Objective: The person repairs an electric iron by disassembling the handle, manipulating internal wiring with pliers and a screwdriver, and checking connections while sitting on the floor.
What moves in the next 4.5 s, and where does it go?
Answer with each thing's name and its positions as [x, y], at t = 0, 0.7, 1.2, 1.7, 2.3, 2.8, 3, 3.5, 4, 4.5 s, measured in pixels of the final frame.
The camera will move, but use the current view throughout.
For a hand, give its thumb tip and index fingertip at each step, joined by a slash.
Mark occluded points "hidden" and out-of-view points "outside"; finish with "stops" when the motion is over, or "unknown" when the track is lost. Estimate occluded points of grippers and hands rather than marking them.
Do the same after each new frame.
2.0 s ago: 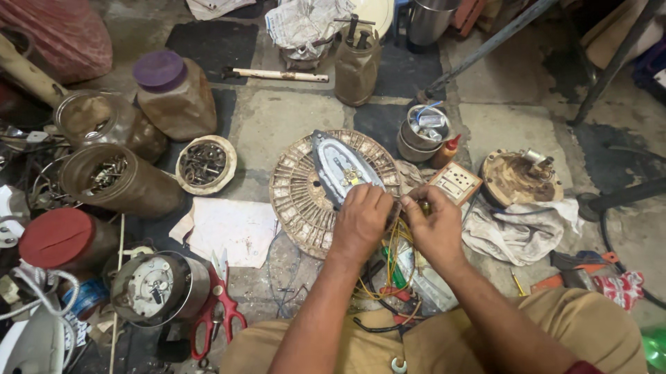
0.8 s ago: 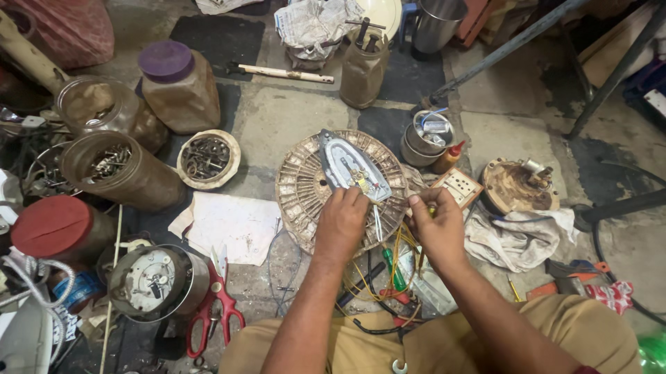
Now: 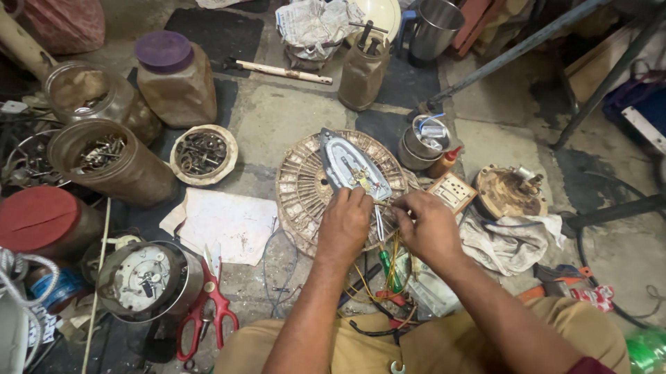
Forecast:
yellow-handled screwdriver: [400, 210] [380, 204] [376, 205] [376, 206] [383, 209] [382, 207] [380, 206] [380, 205] [382, 204] hidden
left hand: [364, 209]/[367, 206] [354, 206]/[358, 195] [344, 204]/[352, 198] [347, 205]/[352, 199] [347, 208]/[353, 198] [351, 206]/[354, 199] [350, 206]/[354, 200] [349, 208]/[354, 198] [352, 206]/[355, 199] [354, 206]/[357, 197]
right hand: [397, 212]/[398, 207] [386, 216]/[392, 211] [383, 217]/[387, 211] [379, 214]/[382, 209] [382, 213]/[375, 213] [379, 218]/[386, 218] [377, 217]/[386, 216] [374, 215]/[383, 211] [374, 212]/[382, 208] [407, 226]/[406, 223]

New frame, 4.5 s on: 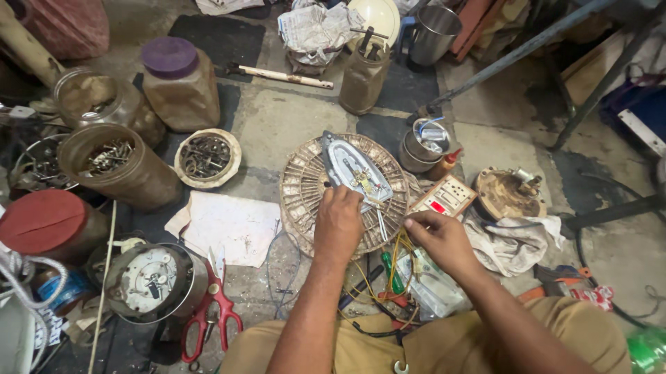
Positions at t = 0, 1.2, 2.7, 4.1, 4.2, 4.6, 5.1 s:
grey electric iron soleplate: [356, 171] [353, 172] [351, 174] [348, 174] [347, 173] [343, 180] [342, 176]
yellow-handled screwdriver: hidden [404, 192] [397, 189] [365, 199] [368, 200] [378, 203] [377, 203]
left hand: [358, 207]/[360, 197] [359, 208]/[359, 198] [365, 207]/[352, 200] [366, 212]/[360, 200] [367, 211]/[362, 201] [373, 210]/[364, 204] [378, 211]/[368, 201]
right hand: [409, 226]/[408, 223] [387, 195]/[393, 189] [406, 191]/[406, 174] [371, 208]/[358, 174] [369, 211]/[359, 177] [395, 215]/[392, 204] [389, 212]/[393, 204]

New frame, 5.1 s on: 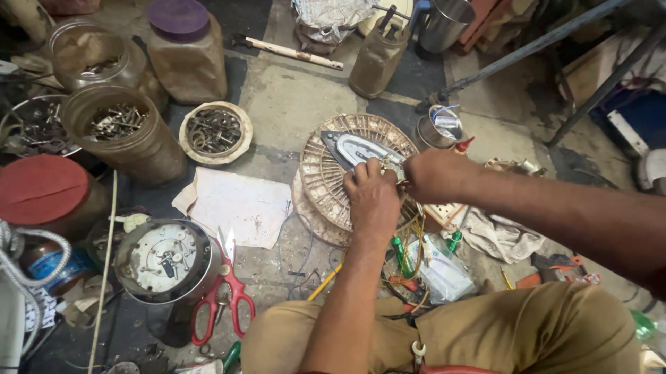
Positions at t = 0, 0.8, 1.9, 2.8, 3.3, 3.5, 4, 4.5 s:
grey electric iron soleplate: [367, 155] [365, 154] [368, 158] [369, 162] [385, 160] [381, 158] stops
yellow-handled screwdriver: [403, 183] hidden hidden hidden [444, 194] [441, 190] [433, 183] [418, 176]
left hand: [402, 191]/[392, 181] [403, 196]/[390, 180] [402, 195]/[395, 187] [399, 200]/[391, 186] [406, 195]/[407, 184] stops
right hand: [415, 193]/[418, 185] [412, 204]/[418, 194] [421, 213]/[418, 201] [439, 221]/[432, 212] [423, 195]/[430, 171] [419, 192]/[418, 172] [417, 186]/[416, 180] [411, 178]/[407, 179]

